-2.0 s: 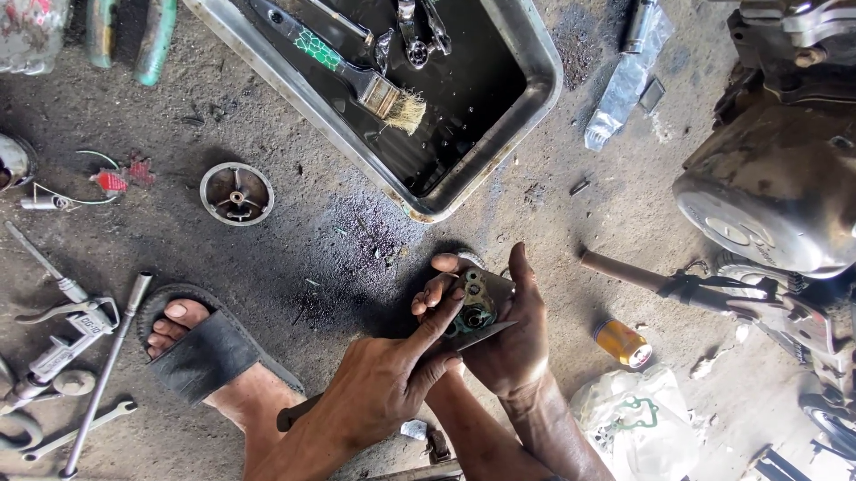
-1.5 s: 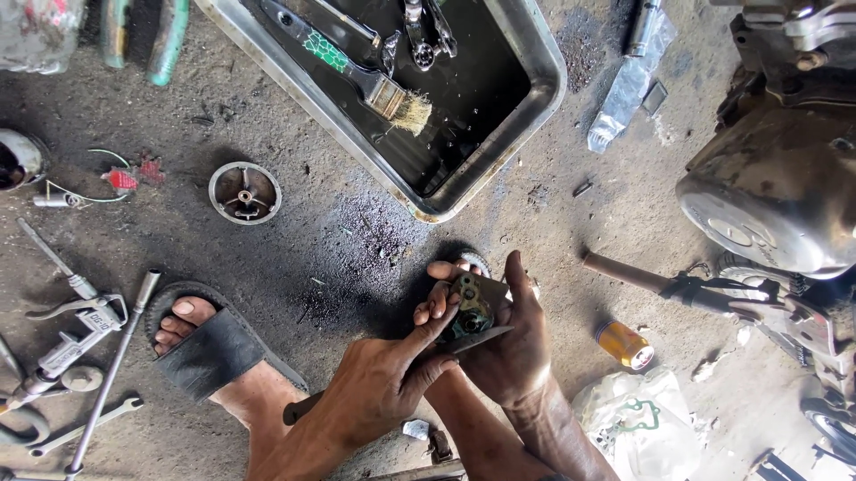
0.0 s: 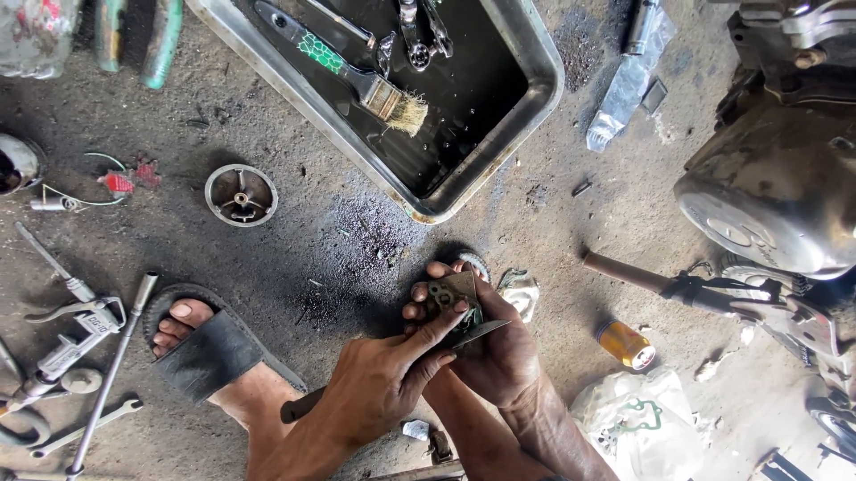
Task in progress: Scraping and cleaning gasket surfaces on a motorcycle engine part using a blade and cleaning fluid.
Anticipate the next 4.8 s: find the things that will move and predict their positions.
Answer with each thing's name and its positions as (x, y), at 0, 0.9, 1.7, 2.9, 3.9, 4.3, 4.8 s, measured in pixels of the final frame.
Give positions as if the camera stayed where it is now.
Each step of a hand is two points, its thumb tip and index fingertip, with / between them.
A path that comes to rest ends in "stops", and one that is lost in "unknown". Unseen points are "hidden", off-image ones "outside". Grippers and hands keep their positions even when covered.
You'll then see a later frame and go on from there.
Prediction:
small metal engine part with green gasket: (456, 305) (463, 301) (464, 304) (485, 301) (491, 297) (474, 292) (463, 296)
scraping knife with dark handle: (461, 339) (464, 340) (465, 343) (482, 341) (486, 334) (458, 300) (454, 330)
left hand: (446, 358)/(466, 308) (452, 362)/(469, 303) (453, 365)/(467, 306) (474, 364)/(484, 300) (475, 354)/(489, 300) (440, 326)/(444, 279) (447, 347)/(437, 274)
right hand: (473, 280)/(436, 270) (479, 275)/(438, 266) (486, 279)/(447, 269) (513, 275)/(476, 266) (517, 283)/(491, 259) (506, 267)/(475, 245) (497, 266)/(439, 251)

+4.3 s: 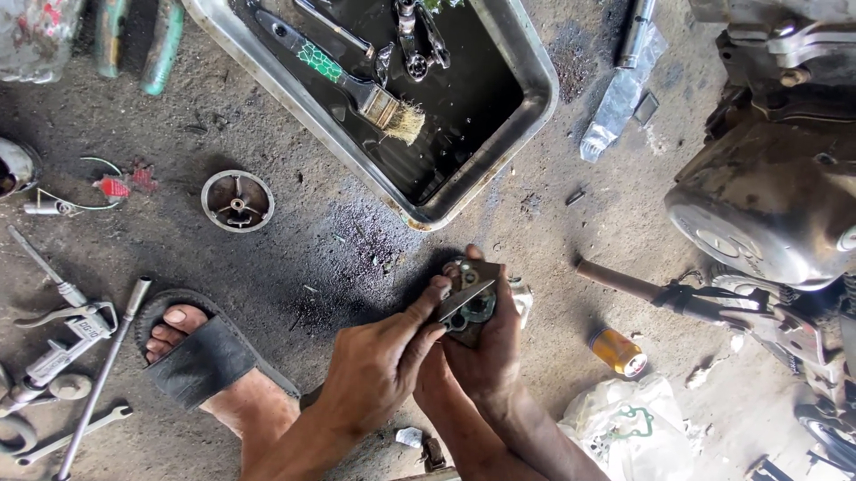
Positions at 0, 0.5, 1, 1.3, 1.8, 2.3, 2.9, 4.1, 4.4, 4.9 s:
small metal engine part with green gasket: (469, 297) (458, 301) (464, 314) (461, 311) (463, 311) (466, 309) (464, 306) (474, 315) (469, 306) (469, 279)
scraping knife with dark handle: (453, 305) (450, 335) (456, 338) (467, 341) (453, 326) (461, 344) (444, 327) (479, 358) (470, 346) (413, 287)
left hand: (436, 331)/(440, 284) (443, 351)/(433, 278) (446, 359)/(450, 285) (454, 364)/(444, 282) (444, 345)/(445, 275) (452, 358)/(436, 282) (433, 346)/(421, 275) (464, 381)/(449, 288) (460, 361)/(442, 280) (399, 318)/(372, 253)
right hand: (502, 272)/(470, 250) (493, 270)/(435, 256) (499, 287)/(432, 274) (500, 283)/(431, 270) (500, 283)/(434, 265) (502, 280)/(441, 265) (497, 277)/(441, 259) (517, 280)/(460, 271) (513, 276)/(444, 260) (528, 263)/(461, 241)

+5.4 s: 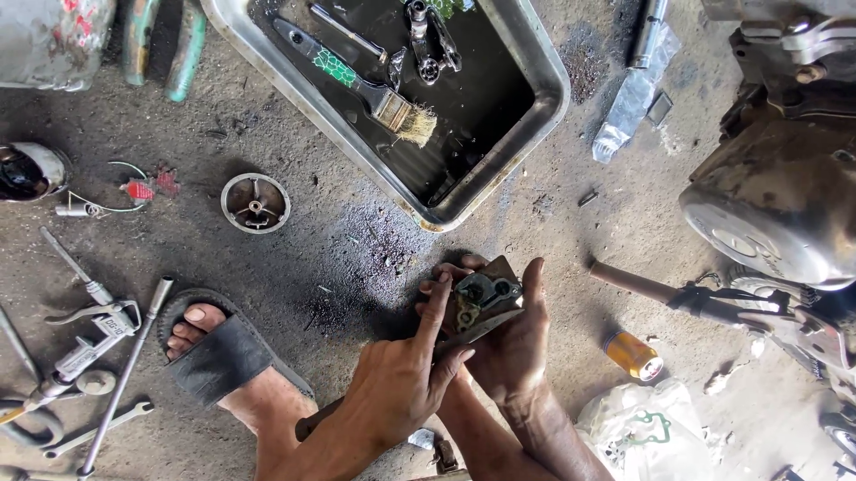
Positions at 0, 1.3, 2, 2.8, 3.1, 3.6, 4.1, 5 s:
small metal engine part with green gasket: (483, 298) (497, 307) (504, 313) (493, 312) (492, 312) (488, 311) (489, 307) (480, 306)
scraping knife with dark handle: (469, 334) (479, 360) (482, 361) (477, 355) (480, 358) (477, 355) (469, 345) (466, 344)
left hand: (462, 351)/(437, 269) (472, 379)/(450, 297) (475, 379)/(459, 315) (470, 371)/(455, 298) (465, 376)/(453, 311) (464, 372)/(449, 302) (459, 366)/(452, 307) (451, 364)/(442, 317)
right hand: (543, 264)/(467, 263) (562, 265)/(489, 273) (562, 274)/(497, 285) (535, 275)/(477, 283) (531, 276)/(476, 284) (520, 270)/(468, 280) (522, 269)/(472, 282) (513, 271)/(459, 279)

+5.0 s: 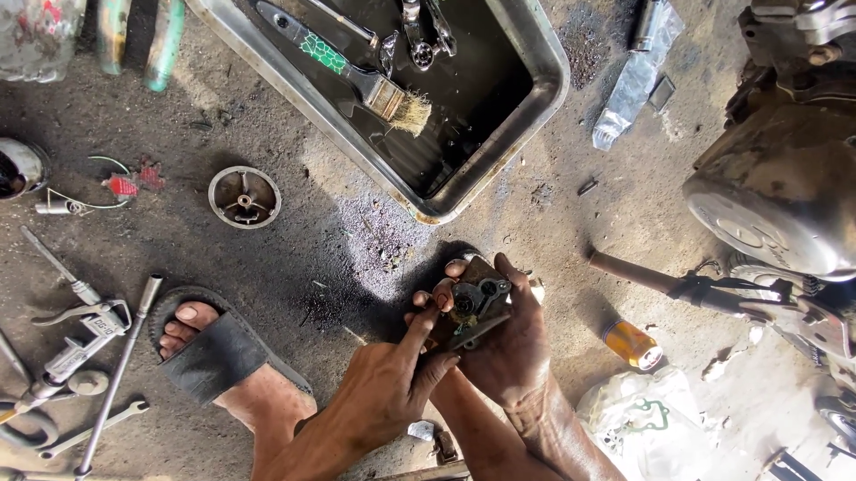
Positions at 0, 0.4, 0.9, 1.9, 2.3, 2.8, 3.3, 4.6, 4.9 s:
scraping knife with dark handle: (463, 338) (463, 338) (463, 348) (464, 322) (477, 343) (477, 338) (467, 319) (473, 335) (478, 337)
left hand: (448, 359)/(438, 311) (448, 358)/(443, 301) (451, 366)/(438, 311) (457, 340)/(445, 287) (463, 361)/(443, 288) (458, 358)/(444, 288) (456, 339)/(443, 286) (456, 356)/(450, 286) (458, 357)/(455, 282)
right hand: (510, 263)/(454, 273) (505, 262)/(455, 271) (506, 265)/(453, 271) (519, 280)/(460, 258) stops

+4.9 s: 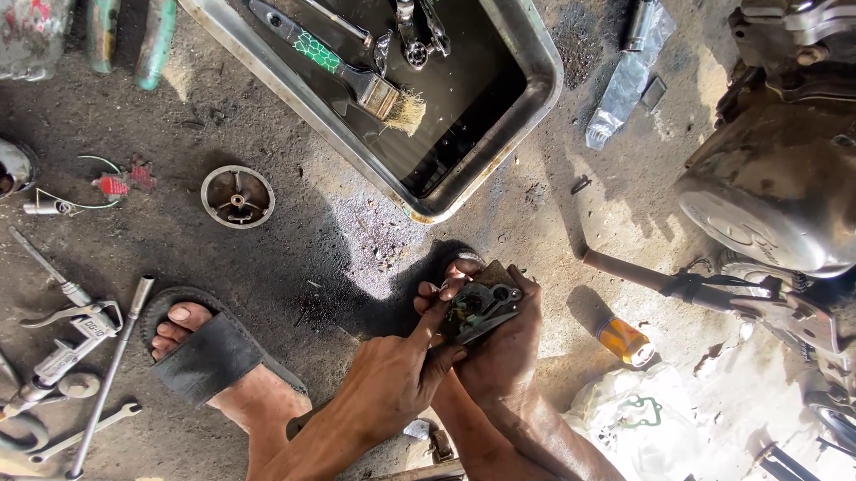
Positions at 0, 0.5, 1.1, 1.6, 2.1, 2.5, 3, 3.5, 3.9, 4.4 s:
scraping knife with dark handle: (472, 333) (474, 331) (472, 334) (465, 331) (461, 322) (459, 318) (462, 336) (467, 335) (471, 337) (474, 336)
right hand: (519, 275)/(462, 264) (512, 277)/(462, 264) (516, 279)/(463, 268) (510, 274)/(455, 261) (506, 273)/(453, 260) (510, 268)/(452, 260) (508, 270)/(454, 261) (518, 281)/(466, 273) (451, 321)/(457, 279) (507, 288)/(479, 278)

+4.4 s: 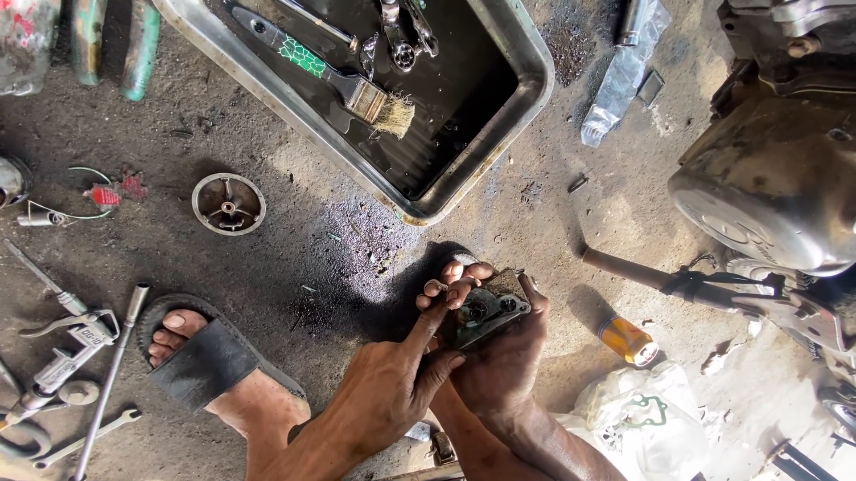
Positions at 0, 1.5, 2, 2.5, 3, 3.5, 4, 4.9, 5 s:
small metal engine part with green gasket: (491, 307) (470, 293) (464, 288) (462, 286) (476, 293) (469, 291) (466, 297) (471, 305) (471, 306)
scraping knife with dark handle: (472, 338) (450, 315) (435, 282) (465, 322) (469, 324) (462, 311) (457, 327) stops
left hand: (454, 364)/(447, 289) (444, 330)/(432, 298) (424, 305)/(402, 246) (460, 336)/(427, 257) (457, 347)/(451, 271) (449, 330)/(456, 283) (453, 342)/(432, 269) (454, 348)/(440, 275) (452, 351)/(439, 276)
right hand: (505, 289)/(476, 279) (497, 263)/(444, 263) (506, 258)/(448, 247) (496, 279)/(467, 264) (499, 282)/(451, 252) (488, 282)/(450, 258) (506, 273)/(449, 251) (501, 281)/(450, 262) (499, 283)/(453, 263)

